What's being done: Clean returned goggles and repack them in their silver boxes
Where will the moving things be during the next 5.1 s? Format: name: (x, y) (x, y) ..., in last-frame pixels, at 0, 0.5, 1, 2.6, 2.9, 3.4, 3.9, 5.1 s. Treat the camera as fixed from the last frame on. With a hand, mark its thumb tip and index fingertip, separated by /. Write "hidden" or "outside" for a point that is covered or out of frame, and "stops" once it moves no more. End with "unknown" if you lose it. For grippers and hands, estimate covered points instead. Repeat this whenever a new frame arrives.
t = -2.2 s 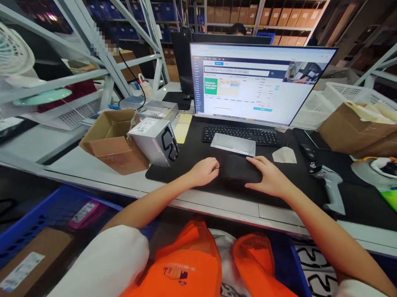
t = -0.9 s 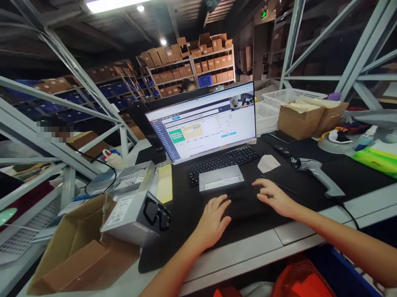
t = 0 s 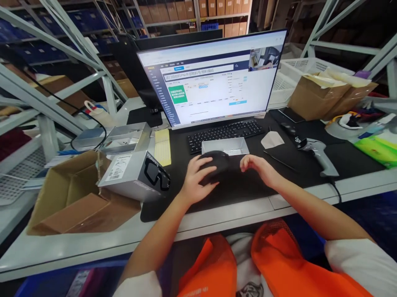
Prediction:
black goggles case: (223, 167) (238, 133) (224, 145) (235, 161) (228, 162) (247, 154) (228, 167) hidden
silver inner box tray: (225, 147) (225, 147) (225, 147) (238, 174) (230, 174) (232, 154) (224, 173) hidden
silver box sleeve with goggles picture: (135, 176) (135, 176) (135, 176) (135, 176) (167, 166) (191, 154) (180, 158) (218, 151)
left hand: (216, 181)/(215, 171) (229, 154)/(216, 133) (203, 139)/(204, 136) (167, 178)/(148, 170) (167, 164)/(147, 158) (167, 157)/(174, 158) (155, 159)/(153, 159) (197, 172)/(183, 159)
right hand: (252, 158)/(246, 171) (258, 126)/(253, 122) (248, 135)/(239, 134) (250, 155)/(242, 150) (238, 171)/(229, 151) (242, 171)/(249, 148) (233, 178)/(229, 162) (248, 156)/(244, 144)

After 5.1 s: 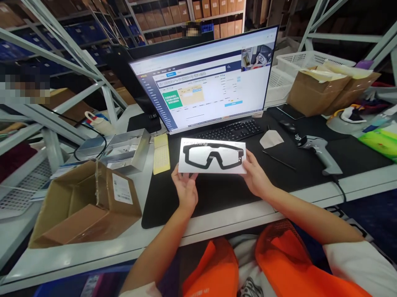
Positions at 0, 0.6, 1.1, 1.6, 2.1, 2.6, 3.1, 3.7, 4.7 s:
silver box sleeve with goggles picture: (212, 156) (207, 159) (207, 162) (207, 162) (211, 161) (209, 158) (207, 157) (223, 165) (210, 172)
gray barcode scanner: (321, 153) (321, 153) (300, 161) (274, 170) (272, 168) stops
left hand: (192, 178)/(179, 165) (212, 182)/(193, 163) (198, 173)/(185, 158) (198, 172)/(188, 156) (209, 178)/(190, 154) (208, 179)/(188, 154) (203, 176)/(183, 153) (217, 191)/(205, 158) unknown
right hand: (244, 159)/(240, 146) (312, 157)/(309, 149) unknown

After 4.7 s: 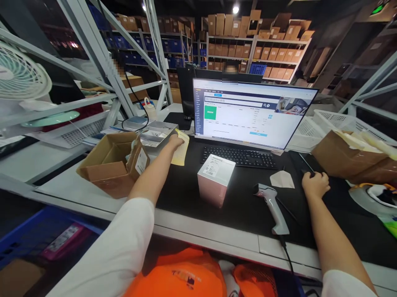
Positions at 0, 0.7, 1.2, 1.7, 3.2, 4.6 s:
black computer mouse: (311, 175) (300, 176) stops
yellow sticker sheet: hidden (203, 134) (206, 141) (209, 144) (196, 121) (174, 149)
right hand: (309, 174)/(312, 172) (212, 143)/(212, 147) (215, 144)/(215, 149) (219, 147)/(218, 152) (230, 159)/(229, 164) (231, 197)/(231, 176)

